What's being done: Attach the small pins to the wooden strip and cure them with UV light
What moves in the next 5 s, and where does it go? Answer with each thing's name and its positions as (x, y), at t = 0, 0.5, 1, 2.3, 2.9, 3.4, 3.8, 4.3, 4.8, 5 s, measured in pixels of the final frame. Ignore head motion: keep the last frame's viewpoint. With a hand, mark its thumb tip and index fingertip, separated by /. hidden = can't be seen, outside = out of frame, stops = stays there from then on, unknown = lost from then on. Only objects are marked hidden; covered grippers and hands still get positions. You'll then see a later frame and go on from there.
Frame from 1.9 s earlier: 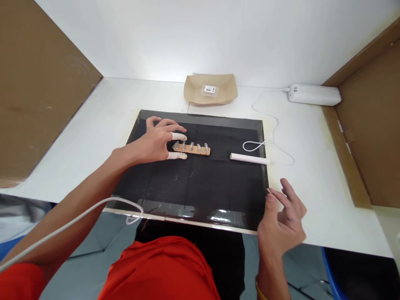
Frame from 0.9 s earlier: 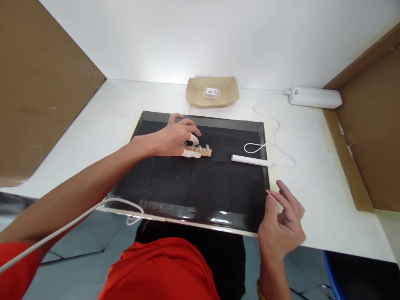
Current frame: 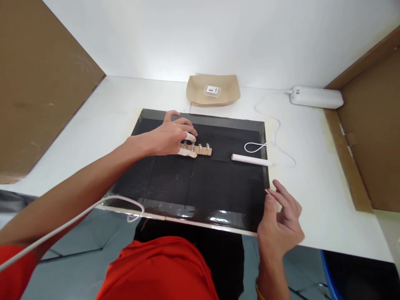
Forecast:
small thin white stick: (267, 192) (267, 191) (266, 192) (264, 192) (263, 191) (263, 191) (262, 191) (262, 191) (259, 190) (258, 190)
left hand: (191, 146)/(190, 146) (195, 149)/(192, 146) (194, 149)/(193, 146) (185, 146)/(191, 148) (186, 146)/(190, 147) (187, 145)/(191, 149) (185, 144)/(190, 149) (188, 149)/(192, 152) (188, 163)/(185, 165) (189, 180)/(183, 183)
right hand: (267, 194)/(265, 188) (266, 194)/(265, 188) (266, 195)/(266, 189) (264, 194)/(262, 189) (264, 195)/(261, 189) (264, 195)/(260, 189) (265, 195)/(260, 189) (264, 194)/(260, 189) (261, 195)/(257, 188) (261, 194)/(257, 187)

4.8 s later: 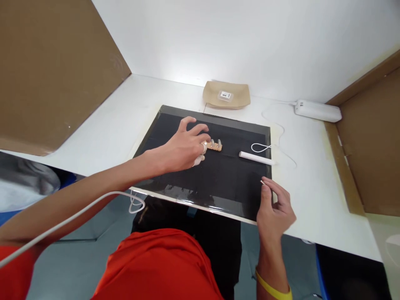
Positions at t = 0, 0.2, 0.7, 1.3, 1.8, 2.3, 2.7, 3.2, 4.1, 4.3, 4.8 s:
left hand: (201, 153)/(199, 155) (201, 168)/(195, 171) (205, 175)/(199, 174) (205, 182)/(204, 180) (206, 188)/(205, 177) (202, 183)/(207, 178) (205, 180)/(205, 180) (206, 179)/(203, 180) (207, 180)/(205, 179) (206, 180)/(204, 181) (205, 181)/(208, 178)

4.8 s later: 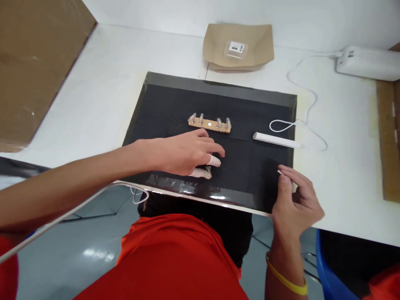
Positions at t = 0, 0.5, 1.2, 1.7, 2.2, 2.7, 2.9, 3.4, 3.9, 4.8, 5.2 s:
small clear pin: (208, 169) (209, 167) (208, 169) (208, 170) (209, 168) (210, 167) (210, 168) (210, 167) (209, 164) (206, 153) (204, 136)
small thin white stick: (281, 172) (280, 173) (280, 173) (280, 173) (280, 173) (280, 173) (280, 173) (279, 172) (257, 175) (233, 153) (235, 159)
left hand: (210, 173)/(213, 167) (210, 169)/(209, 169) (211, 173)/(210, 171) (208, 176)/(209, 171) (201, 178)/(209, 159) (209, 173)/(208, 168) (211, 173)/(208, 169) (212, 170)/(208, 169) (210, 167)/(207, 167) (205, 155)/(204, 155) (204, 137)/(202, 138)
right hand: (283, 175)/(279, 170) (283, 175)/(279, 170) (283, 175)/(278, 170) (283, 175)/(278, 170) (283, 175)/(279, 170) (283, 175)/(279, 170) (282, 175)/(278, 170) (281, 174)/(277, 170) (256, 177)/(253, 173) (228, 158)/(225, 155) (236, 159)/(232, 156)

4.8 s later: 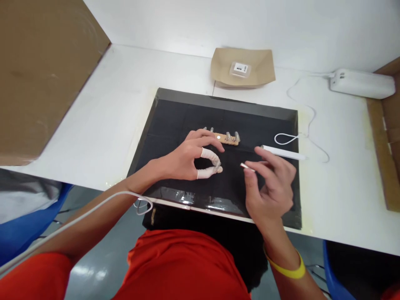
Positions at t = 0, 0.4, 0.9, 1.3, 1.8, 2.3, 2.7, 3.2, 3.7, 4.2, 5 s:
small clear pin: (218, 166) (215, 149) (221, 136) stops
small thin white stick: (246, 167) (247, 172) (243, 174) (240, 175) stops
left hand: (218, 167)/(216, 168) (216, 150)/(214, 151) (218, 137)/(217, 139) (217, 135)/(217, 138) (219, 137)/(216, 137) (222, 145)/(221, 131) (228, 144)/(226, 135) (228, 143)/(228, 133) (228, 145)/(226, 135) (224, 140)/(222, 137) (203, 142)/(206, 122)

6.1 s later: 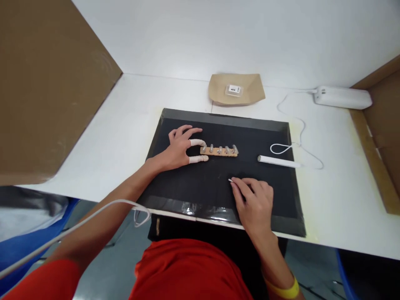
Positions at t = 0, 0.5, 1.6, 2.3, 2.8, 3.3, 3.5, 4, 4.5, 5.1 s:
white UV light pen: (277, 162) (277, 162) (276, 162) (279, 161) (279, 162) (284, 163) (280, 165) (287, 179) (267, 176) (267, 181)
thin white power cable: (301, 137) (301, 137) (301, 137) (304, 138) (304, 140) (306, 141) (308, 141) (312, 143) (312, 144) (311, 147)
left hand: (205, 158)/(204, 148) (204, 156)/(205, 150) (204, 148)/(205, 150) (205, 147)/(203, 151) (204, 149)/(204, 150) (200, 144)/(206, 119) (246, 160)/(258, 139) (295, 198)/(290, 177) (274, 183)/(278, 182) (303, 213)/(280, 183)
right hand: (236, 183)/(233, 178) (238, 177)/(235, 174) (279, 163)/(275, 160) (279, 163)/(277, 151) (295, 172)/(294, 158) (307, 177)/(300, 171) (306, 179)/(299, 176) (313, 189)/(303, 184) (298, 194)/(293, 194) (305, 198)/(301, 201)

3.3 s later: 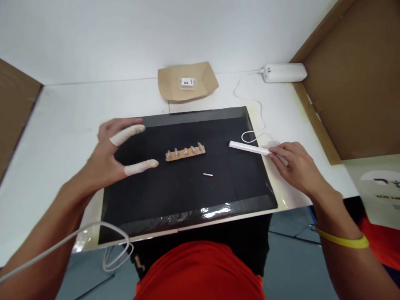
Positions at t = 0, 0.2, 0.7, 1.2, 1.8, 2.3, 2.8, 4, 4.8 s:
white UV light pen: (249, 148) (246, 151) (253, 163) (237, 165) (238, 169) (239, 171) (239, 171) (238, 172) (241, 175)
thin white power cable: (263, 122) (264, 122) (267, 124) (267, 125) (267, 127) (265, 126) (265, 126) (268, 128) (268, 128)
left hand: (157, 156)/(155, 127) (206, 162)/(212, 137) (263, 178)/(257, 159) (245, 169)/(248, 167) (272, 189)/(250, 167) (276, 195)/(252, 168) (272, 189)/(251, 167) (267, 189)/(255, 164) (259, 183)/(261, 163)
right hand: (269, 156)/(263, 151) (268, 159)/(263, 156) (274, 167)/(266, 164) (263, 175)/(260, 175) (270, 176)/(268, 180) (271, 179)/(272, 187) (268, 178)/(271, 182) (269, 183)/(281, 192) (272, 188)/(283, 191)

